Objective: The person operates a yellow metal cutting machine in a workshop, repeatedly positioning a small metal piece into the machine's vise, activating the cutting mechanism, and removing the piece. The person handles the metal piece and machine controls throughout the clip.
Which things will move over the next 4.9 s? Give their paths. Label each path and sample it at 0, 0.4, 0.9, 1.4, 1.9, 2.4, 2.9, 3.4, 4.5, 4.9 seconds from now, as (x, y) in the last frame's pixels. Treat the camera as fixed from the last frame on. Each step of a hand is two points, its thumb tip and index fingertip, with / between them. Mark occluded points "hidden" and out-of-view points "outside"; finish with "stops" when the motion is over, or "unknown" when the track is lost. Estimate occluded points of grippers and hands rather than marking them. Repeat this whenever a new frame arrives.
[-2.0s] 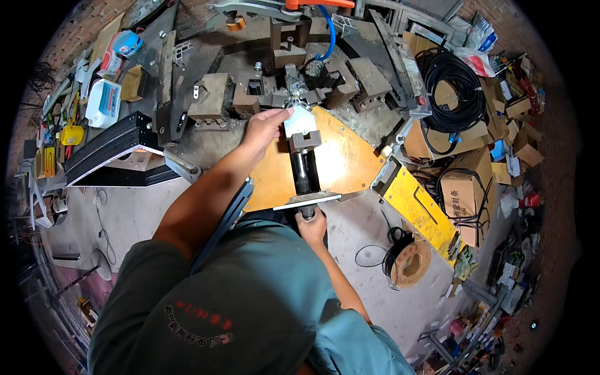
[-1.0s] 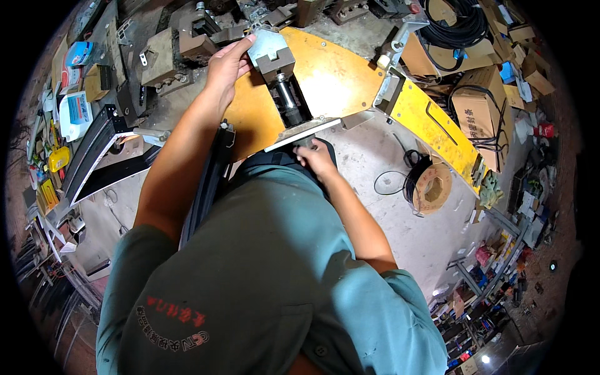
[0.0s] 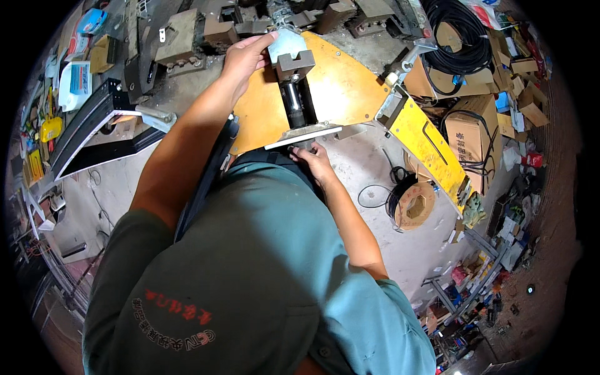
dark metal adjustment screw knob: (306, 146) (306, 149) (305, 148) (301, 149) (306, 148) (302, 149) (303, 149) (306, 148) (308, 154) (310, 158)
right hand: (297, 149)/(298, 146) (294, 149)/(310, 140) (292, 147)/(312, 139) (309, 141)/(309, 137) (308, 141)/(314, 136) (310, 141)/(303, 137) (310, 143)/(309, 137) (302, 146)/(313, 138) (300, 160)/(299, 155) (301, 164)/(300, 157)

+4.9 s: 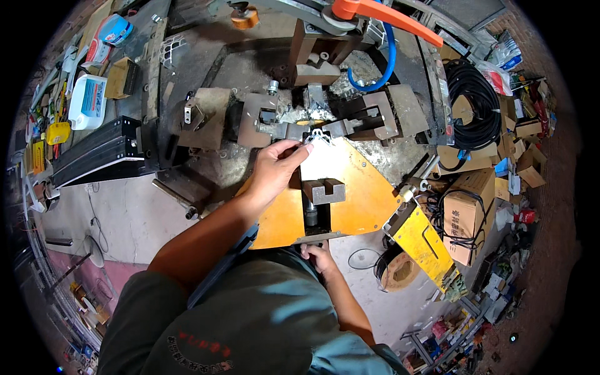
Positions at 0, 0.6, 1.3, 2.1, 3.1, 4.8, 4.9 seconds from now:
right hand: (305, 248)/(305, 241) (305, 242)/(311, 234) (303, 240)/(309, 230) (326, 236)/(332, 234) (330, 144)/(324, 146) (337, 157)/(334, 151) (337, 157)/(334, 150)

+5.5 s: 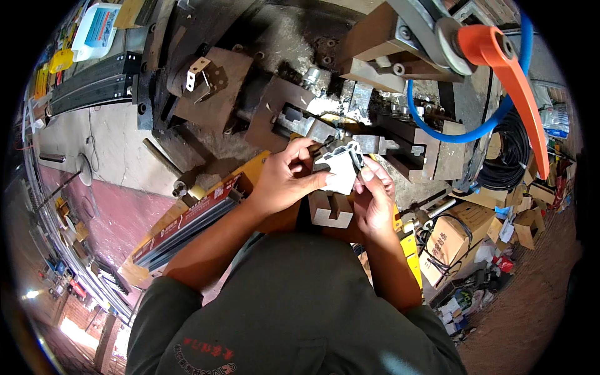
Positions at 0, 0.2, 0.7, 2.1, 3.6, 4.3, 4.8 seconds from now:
small aluminium corner bracket: (349, 150) (366, 164) (373, 187) (345, 140) (338, 129) (345, 138) (346, 137)
left hand: (328, 178)/(319, 147) (332, 179)/(322, 148) (338, 179)/(335, 147) (323, 146)/(327, 145) (331, 140)/(325, 140) (337, 147)/(327, 146) (333, 146)/(327, 144)
right hand: (364, 173)/(359, 157) (386, 189)/(375, 171) (387, 203)/(382, 191) (361, 162)/(354, 156) (352, 149)/(344, 146) (329, 238)/(329, 245) (286, 230)/(311, 223)

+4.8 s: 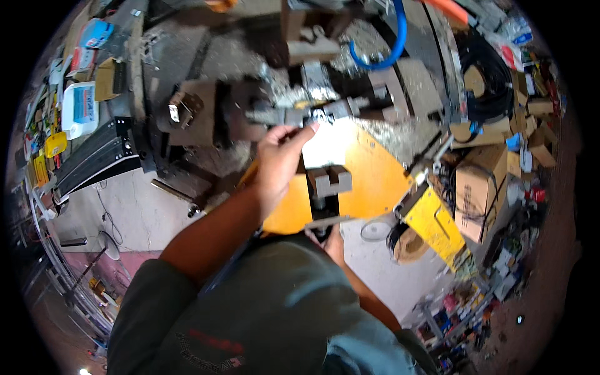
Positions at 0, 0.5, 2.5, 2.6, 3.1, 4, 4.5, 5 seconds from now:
small aluminium corner bracket: (321, 116) (317, 112) (314, 108) (315, 105) (300, 92) (314, 85) (308, 86) (311, 89)
dark metal adjustment screw knob: (321, 232) (321, 225) (318, 220) (318, 219) (310, 209) (314, 207) stops
left hand: (312, 127)/(308, 130) (311, 122)/(309, 123) (305, 115)/(298, 112) (304, 113)/(297, 110) (300, 102)/(297, 101) (303, 95)/(298, 96) stops
right hand: (309, 230)/(331, 216) (314, 228)/(313, 222) (326, 214)/(322, 205) (326, 216)/(324, 205) (325, 204)/(317, 196) (326, 201)/(326, 189) stops

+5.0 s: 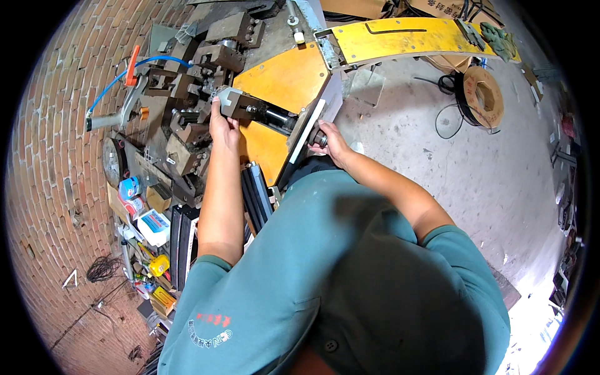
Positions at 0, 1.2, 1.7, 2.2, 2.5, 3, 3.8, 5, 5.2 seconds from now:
small aluminium corner bracket: (217, 91) (219, 94) (228, 93) (226, 93) (226, 94) (225, 94) (225, 94) (231, 96) (231, 95)
dark metal adjustment screw knob: (319, 138) (320, 139) (333, 140) (340, 141) (342, 142) (341, 143) (343, 146) (348, 146) (349, 145)
left hand: (217, 96)/(222, 101) (218, 99)/(224, 103) (227, 99)/(233, 102) (227, 98)/(234, 103) (227, 99)/(233, 103) (225, 100)/(231, 103) (226, 101)/(230, 105) (230, 102)/(239, 108) (231, 103)/(237, 108)
right hand: (316, 127)/(318, 123) (320, 128)/(324, 123) (327, 149)/(333, 127) (333, 148)/(333, 137) (335, 149)/(335, 142) (332, 148)/(334, 137) (334, 152)/(337, 144) (339, 155)/(339, 151) (340, 155)/(340, 154)

